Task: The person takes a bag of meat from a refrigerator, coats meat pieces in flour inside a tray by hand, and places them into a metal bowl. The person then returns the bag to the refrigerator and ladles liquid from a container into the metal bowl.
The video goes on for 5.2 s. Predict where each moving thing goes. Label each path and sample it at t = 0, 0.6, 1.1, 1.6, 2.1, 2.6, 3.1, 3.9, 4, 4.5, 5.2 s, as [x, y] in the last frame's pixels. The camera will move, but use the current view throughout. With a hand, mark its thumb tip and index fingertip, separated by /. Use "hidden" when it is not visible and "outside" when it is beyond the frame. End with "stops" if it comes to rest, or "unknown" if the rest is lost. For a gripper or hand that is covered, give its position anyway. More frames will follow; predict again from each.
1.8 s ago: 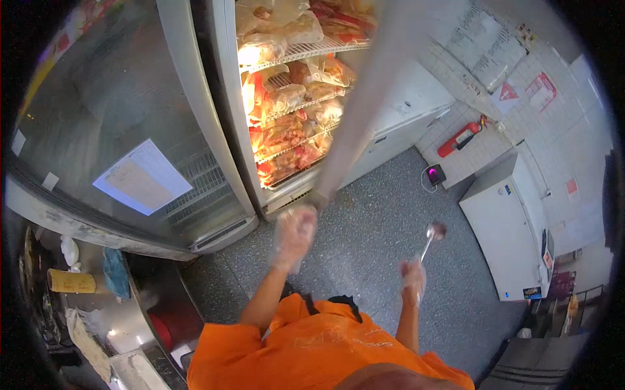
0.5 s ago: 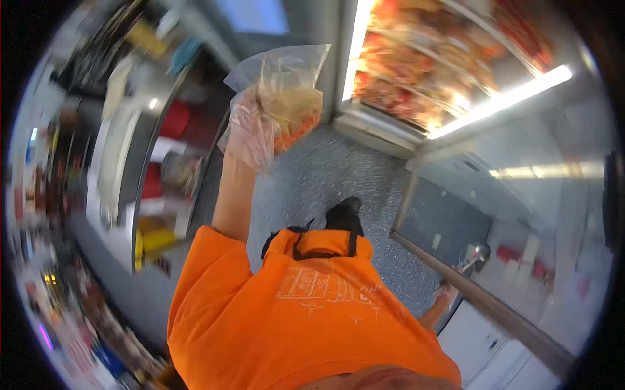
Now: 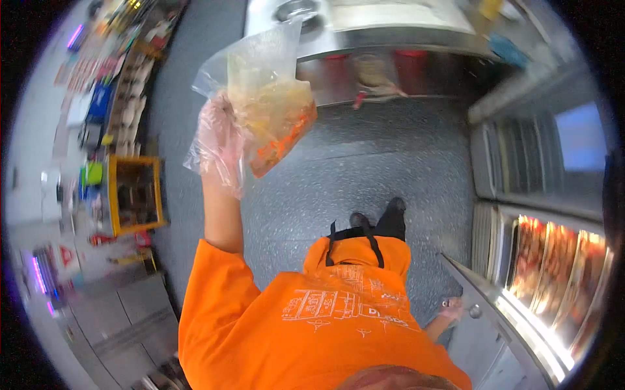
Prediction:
glass refrigerator door: [493, 341] hidden hidden hidden hidden hidden hidden hidden hidden hidden [532, 252]
metal ladle: [467, 311] [342, 140] [264, 99] [214, 78] [182, 57] [165, 54] [163, 45] [152, 40] [150, 40] [159, 37] [119, 61]
clear plastic bag of meat: [266, 105] [169, 161] [159, 146] [153, 138] [131, 108] [118, 87] [109, 73] [112, 69] [112, 69] [112, 69] [97, 72]
left hand: [224, 87]/[239, 76] [162, 167]/[162, 169] [195, 182]/[200, 186] [148, 134]/[149, 139] [136, 102]/[139, 105] [139, 100]/[141, 103] [101, 70]/[102, 71] [106, 85]/[108, 86] [105, 84]/[107, 85] [104, 72]/[105, 75] [93, 75]/[94, 75]
right hand: [465, 298]/[462, 292] [351, 150]/[357, 156] [262, 100]/[268, 103] [217, 80]/[220, 80] [182, 59]/[184, 60] [164, 55]/[166, 55] [163, 47]/[164, 47] [150, 39]/[152, 40] [150, 38]/[152, 38] [160, 33]/[161, 34] [121, 58]/[123, 57]

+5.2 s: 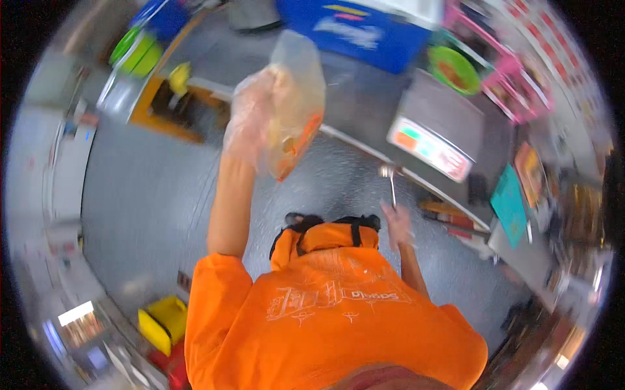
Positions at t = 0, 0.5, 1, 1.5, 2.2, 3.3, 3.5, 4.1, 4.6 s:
metal ladle: [391, 185] [113, 161] [114, 194] [92, 250] [77, 273] [122, 324] [121, 332] [131, 351] [131, 351]
clear plastic bag of meat: [293, 109] [120, 204] [117, 204] [82, 260] [79, 290] [112, 340] [109, 341] [105, 353] [111, 357]
left hand: [270, 72]/[283, 77] [104, 191]/[107, 194] [110, 209]/[112, 211] [73, 265]/[75, 265] [77, 285]/[81, 284] [102, 333]/[103, 334] [100, 334]/[102, 335] [99, 352]/[104, 355] [102, 362]/[105, 364]
right hand: [382, 209]/[389, 211] [116, 190]/[116, 181] [114, 195]/[115, 194] [82, 246]/[82, 245] [69, 278]/[70, 277] [104, 329]/[106, 327] [101, 338]/[104, 339] [97, 354]/[102, 356] [110, 357]/[114, 358]

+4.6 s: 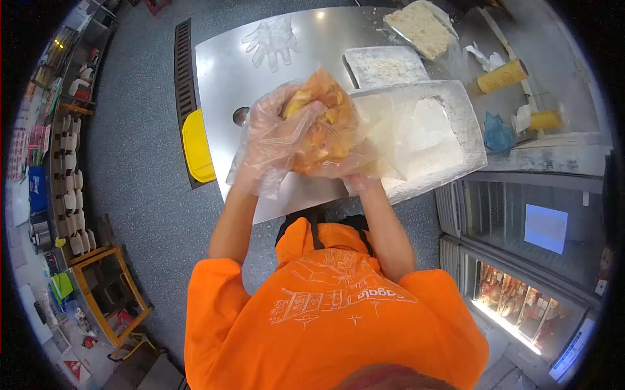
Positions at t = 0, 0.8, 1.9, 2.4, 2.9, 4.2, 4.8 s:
clear plastic bag of meat: [332, 132] [432, 124] [451, 116] [447, 111] [465, 114] [447, 124] [412, 144]
left hand: [321, 108]/[317, 93] [431, 103]/[421, 103] [481, 97]/[457, 85] [481, 89]/[465, 77] [475, 66]/[473, 61] [455, 104]/[444, 101] [386, 135]/[373, 129]
right hand: [358, 139]/[340, 126] [432, 120]/[413, 110] [451, 107]/[434, 99] [432, 115]/[422, 98] [471, 110]/[440, 98] [440, 132]/[429, 109] [424, 146]/[412, 127]

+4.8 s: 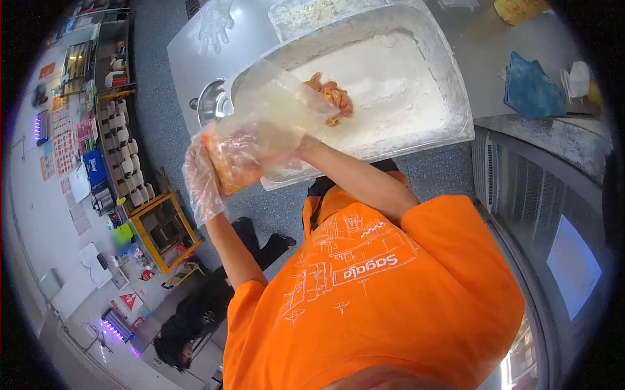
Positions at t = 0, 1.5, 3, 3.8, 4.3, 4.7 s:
clear plastic bag of meat: [259, 132] [207, 138] [200, 120] [397, 202] [421, 238] [447, 279]
left hand: [203, 142]/[207, 132] [171, 136]/[183, 109] [182, 146]/[197, 127] [267, 127]/[268, 120] [226, 142]/[220, 128] [391, 286]/[411, 275]
right hand: [235, 146]/[224, 125] [226, 164]/[234, 149] [232, 175]/[233, 159] [388, 213]/[407, 206] [411, 245]/[414, 243] [420, 285]/[423, 276]

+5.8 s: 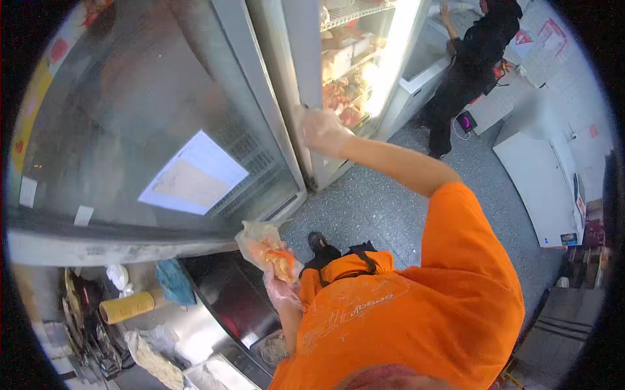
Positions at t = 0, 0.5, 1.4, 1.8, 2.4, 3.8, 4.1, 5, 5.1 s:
glass refrigerator door: [356, 63] [470, 80] [370, 76] hidden hidden hidden hidden hidden hidden
clear plastic bag of meat: [269, 252] [355, 83] hidden hidden hidden hidden hidden hidden hidden
left hand: [271, 264]/[274, 249] [374, 106]/[364, 88] [248, 257]/[249, 225] outside outside outside outside outside outside
right hand: [306, 133]/[310, 126] [409, 167]/[413, 157] [310, 224]/[313, 213] [281, 363]/[285, 354] outside outside/[258, 384] outside/[252, 388] outside outside

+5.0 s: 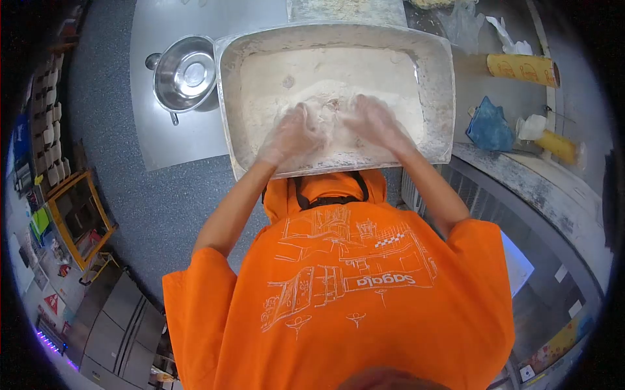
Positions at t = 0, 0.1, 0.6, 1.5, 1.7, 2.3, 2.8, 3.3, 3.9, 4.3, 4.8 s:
bunch of meat pieces: [329, 114] [323, 116] [329, 124] [331, 125] [331, 129] [334, 126] [322, 113] [191, 65] [190, 70] stops
left hand: [327, 137]/[311, 116] [329, 132]/[313, 113] [318, 127]/[315, 120] [315, 145]/[307, 116] [333, 139]/[321, 116] [336, 140]/[324, 121] [300, 119]/[296, 99] [173, 77]/[167, 68] [276, 80]/[273, 75] [290, 85]/[287, 84] [317, 135]/[315, 130]
right hand: [344, 123]/[351, 108] [327, 116]/[336, 105] [354, 128]/[353, 118] [352, 138]/[350, 114] [344, 137]/[339, 119] [354, 135]/[350, 122] [363, 131]/[352, 113] [180, 81]/[182, 65] [362, 101]/[360, 97] [360, 139]/[360, 131] [362, 126]/[360, 123]

